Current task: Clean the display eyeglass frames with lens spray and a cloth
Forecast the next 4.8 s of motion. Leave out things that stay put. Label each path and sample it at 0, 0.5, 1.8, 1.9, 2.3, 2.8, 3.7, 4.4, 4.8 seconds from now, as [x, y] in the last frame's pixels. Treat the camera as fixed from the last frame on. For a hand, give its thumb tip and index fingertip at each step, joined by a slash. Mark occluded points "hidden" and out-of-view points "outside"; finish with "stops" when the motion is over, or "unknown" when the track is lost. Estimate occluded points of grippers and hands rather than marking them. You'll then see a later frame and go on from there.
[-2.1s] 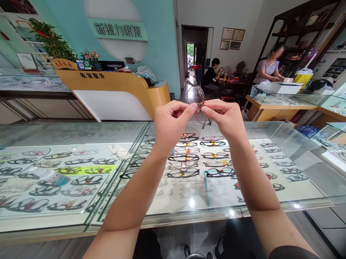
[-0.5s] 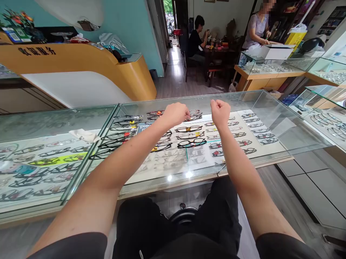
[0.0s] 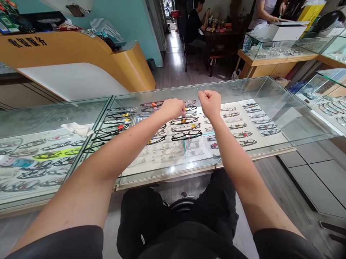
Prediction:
black-framed eyeglasses with yellow tag: [187, 109] [184, 109] [141, 98] [142, 100] [150, 103] [151, 103] [147, 102] [149, 104] [127, 95]
left hand: [183, 115]/[183, 115] [182, 107]/[183, 106] [130, 101]/[134, 105] [127, 101]/[135, 105] [132, 104]/[141, 108] [141, 110]/[142, 109] [136, 107]/[138, 107] [138, 109]/[140, 109] [116, 97]/[120, 102]
right hand: [199, 92]/[209, 101] [201, 83]/[207, 102] [191, 87]/[203, 103] [169, 92]/[191, 105] [133, 111]/[150, 112] [134, 115]/[152, 116] [165, 90]/[172, 88] [155, 110]/[153, 104] [157, 108]/[161, 105]

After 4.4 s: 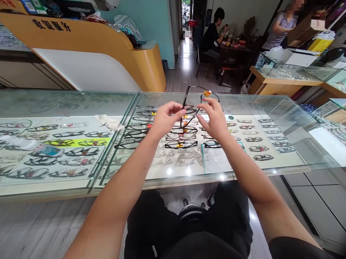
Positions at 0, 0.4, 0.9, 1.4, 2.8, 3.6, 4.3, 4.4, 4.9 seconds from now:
black-framed eyeglasses with yellow tag: [186, 106] [168, 96] [191, 107] [198, 107] [207, 102] [189, 117] [194, 113] [197, 110] [201, 107]
small lens spray bottle: [38, 147] [38, 147] [38, 147] [38, 147] [164, 108] [172, 117] [177, 119] [179, 120] [183, 125]
left hand: [189, 112]/[184, 111] [174, 98]/[168, 102] [194, 117]/[188, 116] [122, 115]/[119, 115] [144, 76]/[165, 112] [169, 98]/[176, 122] [179, 103]/[179, 126] [184, 107]/[179, 128] [194, 118]/[181, 131]
right hand: [198, 115]/[196, 109] [199, 113]/[201, 110] [187, 125]/[187, 116] [194, 120]/[191, 113] [204, 107]/[199, 109] [189, 120]/[186, 128] [195, 115]/[189, 121] [197, 113]/[191, 118] [202, 109]/[195, 115]

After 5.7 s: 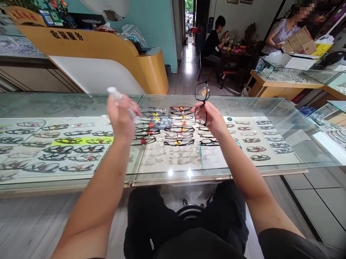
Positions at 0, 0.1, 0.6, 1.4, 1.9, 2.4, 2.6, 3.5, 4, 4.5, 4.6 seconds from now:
black-framed eyeglasses with yellow tag: [202, 103] [203, 102] [200, 105] [200, 106] [201, 106] [201, 105] [196, 108] [185, 121] stops
small lens spray bottle: [123, 104] [89, 109] [47, 144] stops
white cleaning cloth: [106, 119] [106, 119] [106, 119] [106, 119] [111, 118] [108, 104] [153, 112] [172, 113] [176, 111] [183, 107] [182, 108]
left hand: [124, 96]/[125, 100] [99, 103]/[87, 107] [67, 140]/[43, 143] [102, 117]/[95, 112] [109, 111]/[104, 112] [103, 81]/[99, 87] [143, 90]/[141, 95] [178, 110]/[178, 108] [183, 106]/[178, 117] [185, 112]/[184, 113] [186, 112]/[183, 113]
right hand: [204, 102]/[196, 107] [205, 102]/[196, 107] [201, 104]/[193, 109] [200, 106]/[194, 110] [200, 106]/[194, 110] [201, 106]/[194, 110] [199, 107]/[192, 112] [186, 121]/[179, 130] [185, 121]/[180, 131] [186, 119]/[180, 127] [185, 120]/[179, 129]

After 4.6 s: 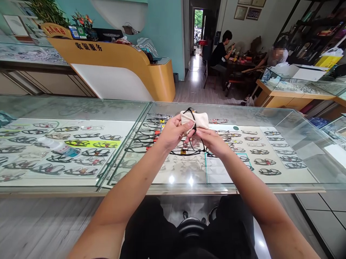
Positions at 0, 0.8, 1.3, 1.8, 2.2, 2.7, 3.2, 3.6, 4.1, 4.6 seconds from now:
white cleaning cloth: [195, 121] [192, 124] [190, 124] [189, 126] [192, 122] [191, 123] [192, 122] [189, 124] [194, 120] [184, 131]
left hand: [196, 123]/[192, 123] [193, 117]/[192, 121] [196, 121]/[191, 121] [197, 120]/[192, 120] [198, 125]/[192, 119] [193, 124]/[189, 122] [194, 122]/[190, 122] [192, 116]/[190, 125] [188, 110]/[192, 120] [184, 117]/[189, 126]
right hand: [194, 131]/[187, 139] [191, 133]/[187, 142] [195, 131]/[191, 141] [194, 132]/[190, 142] [197, 130]/[192, 139] [195, 131]/[191, 140] [197, 130]/[191, 138] [195, 132]/[190, 140] [195, 130]/[189, 138] [206, 141]/[203, 145]

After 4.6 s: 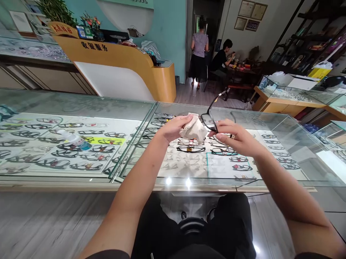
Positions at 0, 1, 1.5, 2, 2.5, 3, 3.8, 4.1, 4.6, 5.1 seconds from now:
black-framed eyeglasses with yellow tag: [208, 122] [202, 116] [207, 120] [208, 119] [207, 121] [206, 120] [202, 122] [203, 120] [230, 99] [214, 117]
white cleaning cloth: [194, 129] [200, 131] [206, 133] [203, 130] [204, 136] [204, 135] [198, 137] [200, 135] [198, 122] [204, 125]
left hand: [195, 115]/[197, 124] [206, 128]/[201, 131] [210, 137]/[206, 130] [209, 127]/[207, 124] [209, 126]/[205, 130] [208, 123]/[203, 128] [205, 127]/[195, 132] [206, 130]/[200, 132] [198, 115]/[196, 121] [207, 124]/[202, 132]
right hand: [215, 137]/[211, 141] [213, 119]/[210, 116] [208, 119]/[205, 123] [210, 118]/[208, 124] [209, 119]/[209, 127] [208, 119]/[208, 125] [206, 125]/[199, 123] [208, 123]/[202, 121] [228, 113]/[224, 109] [215, 119]/[215, 120]

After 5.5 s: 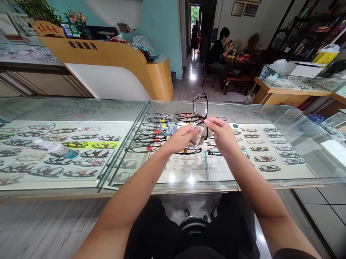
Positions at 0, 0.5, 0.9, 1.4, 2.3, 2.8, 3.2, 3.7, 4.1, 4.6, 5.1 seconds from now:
black-framed eyeglasses with yellow tag: [202, 119] [201, 121] [203, 119] [203, 120] [204, 118] [204, 119] [201, 120] [202, 122] [216, 112] [199, 125] [188, 137]
white cleaning cloth: [197, 134] [195, 134] [201, 133] [201, 135] [200, 131] [199, 134] [197, 135] [196, 136] [187, 125] [183, 135] [178, 137]
left hand: [203, 127]/[195, 139] [206, 130]/[199, 132] [208, 134]/[205, 127] [201, 124]/[201, 131] [206, 134]/[202, 127] [201, 128]/[200, 130] [200, 120]/[197, 128] [201, 121]/[197, 131] [182, 107]/[185, 116] [187, 116]/[190, 125] [183, 118]/[185, 128]
right hand: [202, 121]/[204, 121] [200, 123]/[202, 125] [204, 119]/[203, 120] [205, 121]/[205, 123] [205, 119]/[205, 120] [205, 119]/[205, 121] [201, 121]/[203, 123] [200, 121]/[204, 127] [216, 111]/[215, 113] [198, 131]/[195, 130] [194, 138]/[187, 138]

